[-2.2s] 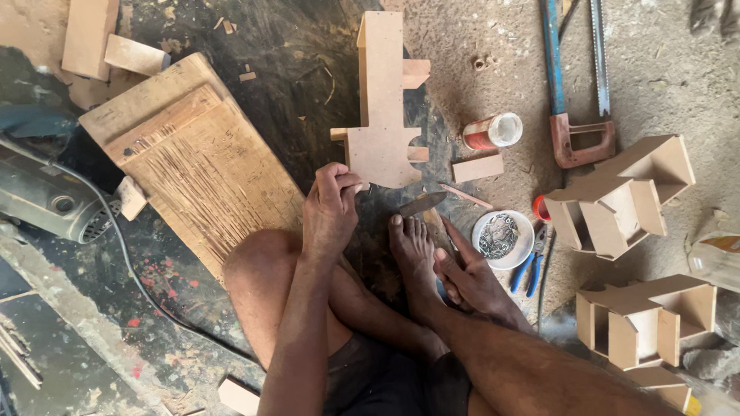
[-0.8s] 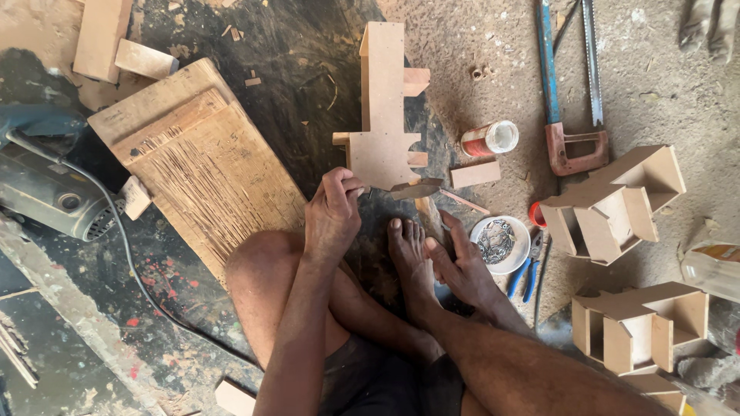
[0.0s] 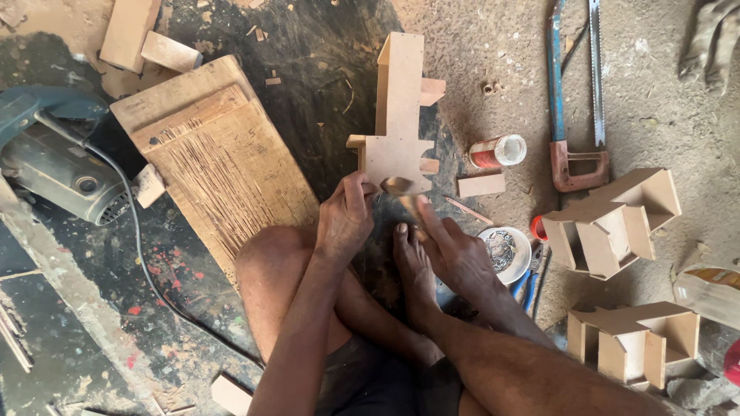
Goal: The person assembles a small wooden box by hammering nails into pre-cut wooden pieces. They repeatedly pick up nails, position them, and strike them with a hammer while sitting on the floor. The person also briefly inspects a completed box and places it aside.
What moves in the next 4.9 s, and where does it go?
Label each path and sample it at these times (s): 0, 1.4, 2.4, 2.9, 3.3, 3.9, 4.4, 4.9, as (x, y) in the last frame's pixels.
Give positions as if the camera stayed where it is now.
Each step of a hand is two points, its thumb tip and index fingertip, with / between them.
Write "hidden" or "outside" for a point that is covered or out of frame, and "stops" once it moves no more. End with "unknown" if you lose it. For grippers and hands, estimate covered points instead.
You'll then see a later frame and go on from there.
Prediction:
hammer with wooden handle: (407, 202) (414, 203) (423, 204) (412, 200) (410, 198) (408, 199) (421, 206) (422, 192)
left hand: (366, 191)/(362, 178) (360, 197)/(365, 174) (375, 179)/(370, 171) stops
right hand: (418, 240)/(424, 199) (424, 238)/(430, 195) (431, 234)/(440, 196) (429, 235)/(428, 199) (425, 231)/(426, 194) (426, 233)/(423, 199) (427, 233)/(436, 197) (432, 228)/(438, 189)

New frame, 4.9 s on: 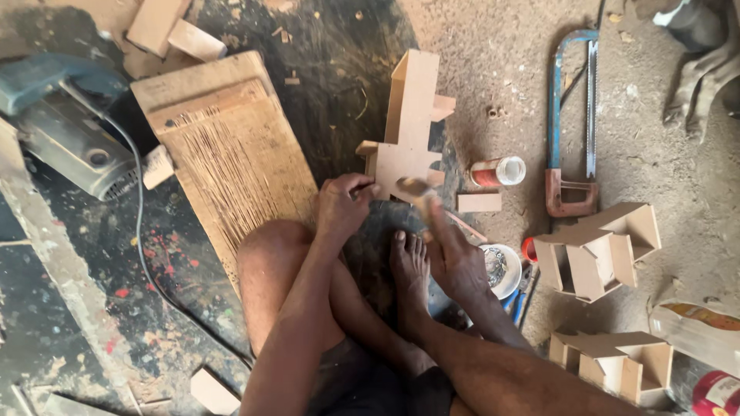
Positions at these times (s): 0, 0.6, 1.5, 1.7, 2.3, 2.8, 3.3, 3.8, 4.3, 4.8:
hammer with wooden handle: (422, 203) (447, 174) (453, 172) (453, 172) (457, 169) (464, 143) (463, 147) (453, 164) stops
truck-shaped wooden box: (409, 129) (405, 133) (408, 130) (408, 131) (408, 130) (415, 111) (414, 114) (412, 123) stops
left hand: (377, 186)/(372, 179) (384, 209)/(375, 204) (366, 216)/(363, 207) (366, 214)/(365, 208) (357, 205)/(349, 185) (344, 196)/(334, 179) (384, 233)/(377, 197) (381, 226)/(375, 221) (388, 231)/(373, 218) (370, 182)/(378, 178)
right hand: (428, 239)/(438, 202) (407, 199)/(472, 154) (412, 192)/(473, 152) (411, 190)/(473, 149) (411, 186)/(465, 143) (422, 157)/(488, 110) (419, 162)/(482, 117) (412, 176)/(476, 129) (414, 180)/(475, 133) (411, 183)/(476, 136)

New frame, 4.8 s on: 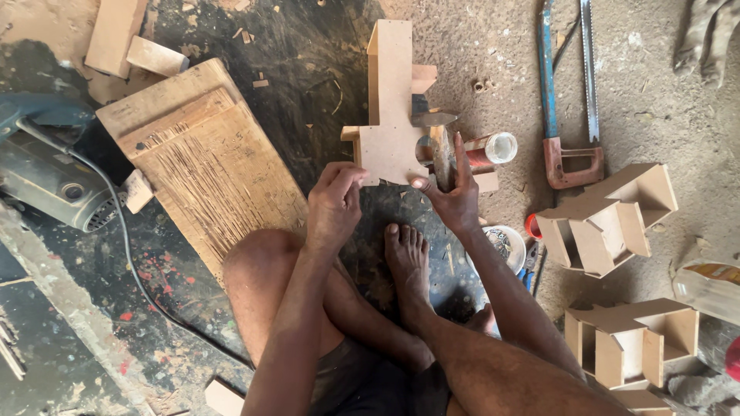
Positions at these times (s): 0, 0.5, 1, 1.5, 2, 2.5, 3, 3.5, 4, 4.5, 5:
hammer with wooden handle: (441, 148) (440, 149) (439, 148) (456, 165) (399, 193) (401, 190) (404, 189) (410, 188) (414, 189) (419, 186) (402, 191)
left hand: (357, 177)/(364, 172) (359, 180)/(348, 164) (358, 178)/(353, 167) (367, 180)/(358, 172) (365, 182)/(358, 168) (369, 180)/(361, 171) (372, 180)/(361, 171) (360, 186)/(361, 167) (374, 167)/(370, 159) (379, 163)/(372, 161) (378, 158)/(374, 156)
right hand: (399, 173)/(462, 114) (402, 177)/(461, 122) (402, 177)/(457, 122) (446, 186)/(477, 151) (421, 228)/(417, 197) (421, 223)/(419, 193) (422, 224)/(419, 192) (425, 222)/(426, 189) (429, 222)/(429, 188) (430, 217)/(433, 185) (424, 223)/(420, 192)

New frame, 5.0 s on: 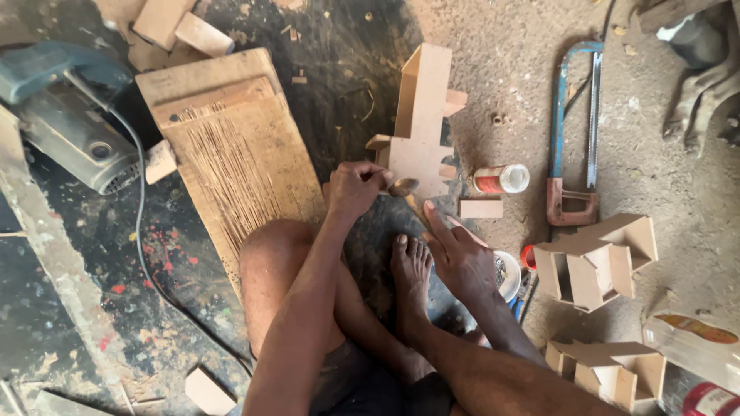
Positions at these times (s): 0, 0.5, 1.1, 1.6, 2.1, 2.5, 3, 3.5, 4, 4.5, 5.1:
hammer with wooden handle: (413, 205) (422, 205) (427, 205) (415, 202) (414, 203) (448, 232) (434, 229) (467, 241) stops
truck-shaped wooden box: (421, 125) (420, 125) (421, 125) (421, 124) (420, 123) (418, 127) (419, 131) (420, 137) (419, 141) (421, 137) (567, 87)
left hand: (393, 170)/(388, 168) (394, 170)/(388, 167) (395, 170)/(390, 168) (392, 168)/(390, 163) (389, 167)/(392, 167) (382, 200)/(382, 173) (395, 198)/(392, 193) (391, 202)/(395, 197) (403, 193)/(418, 174) (414, 181)/(429, 169) (349, 157)/(338, 133)
right hand: (428, 238)/(430, 208) (433, 236)/(438, 204) (433, 233)/(441, 203) (430, 238)/(430, 209) (429, 241)/(429, 211) (439, 264)/(440, 259) (421, 242)/(421, 249) (425, 232)/(456, 198) (422, 209)/(446, 188) (417, 198)/(438, 185) (559, 135)/(546, 126)

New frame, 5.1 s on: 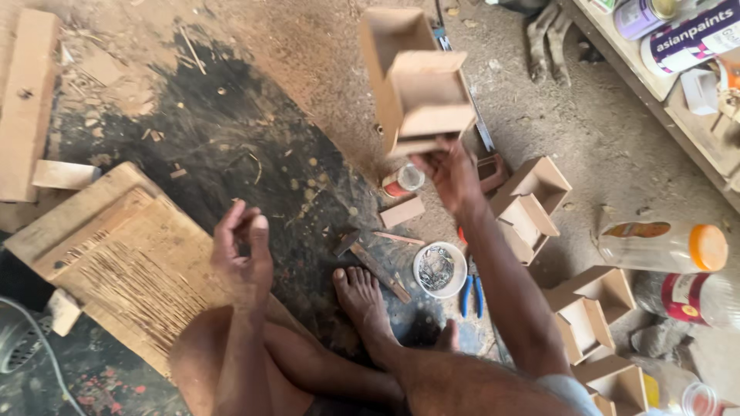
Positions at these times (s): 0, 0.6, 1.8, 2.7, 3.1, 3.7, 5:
truck-shaped wooden box: (416, 83) (380, 76) stops
truck-shaped wooden box: (526, 208) (526, 208) (526, 208) (517, 209) (518, 208) (525, 210) (371, 160)
small wooden panel: (515, 243) (515, 243) (515, 243) (505, 235) (506, 235) (523, 237) (378, 233)
left hand: (259, 221)/(240, 204) (278, 222)/(251, 201) (289, 229)/(262, 202) (294, 232)/(270, 205) (295, 232)/(271, 206) (297, 233)/(272, 206) (299, 210)/(311, 194)
right hand: (432, 124)/(421, 119) (402, 103)/(396, 92) (511, 241)/(531, 223) (508, 252)/(528, 221) (510, 250)/(526, 223) (546, 234)/(547, 223) (401, 211)/(430, 201)

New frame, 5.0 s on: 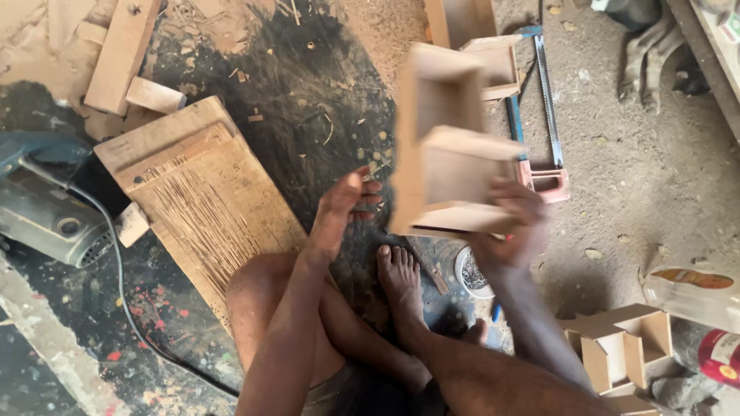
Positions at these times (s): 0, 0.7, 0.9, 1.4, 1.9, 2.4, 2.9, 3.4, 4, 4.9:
truck-shaped wooden box: (451, 144) (365, 143) stops
small wooden panel: (465, 216) (385, 204) (393, 204) (411, 206) (369, 228) (347, 220) (347, 220) (350, 219) (383, 228) (388, 231)
left hand: (359, 180)/(368, 167) (345, 154)/(357, 165) (341, 152)/(352, 153) (337, 173)/(316, 146) (362, 229)/(374, 194) (340, 212)/(360, 189) (347, 213)/(361, 191) (346, 210)/(364, 190) (383, 254)/(392, 209) (387, 260)/(400, 213)
right hand: (462, 203)/(500, 198) (380, 208)/(380, 194) (378, 211)/(372, 193) (394, 225)/(414, 182) (398, 249)/(429, 194) (449, 194)/(464, 169) (441, 192)/(464, 173) (460, 194)/(476, 174) (427, 252)/(438, 223) (413, 251)/(417, 223)

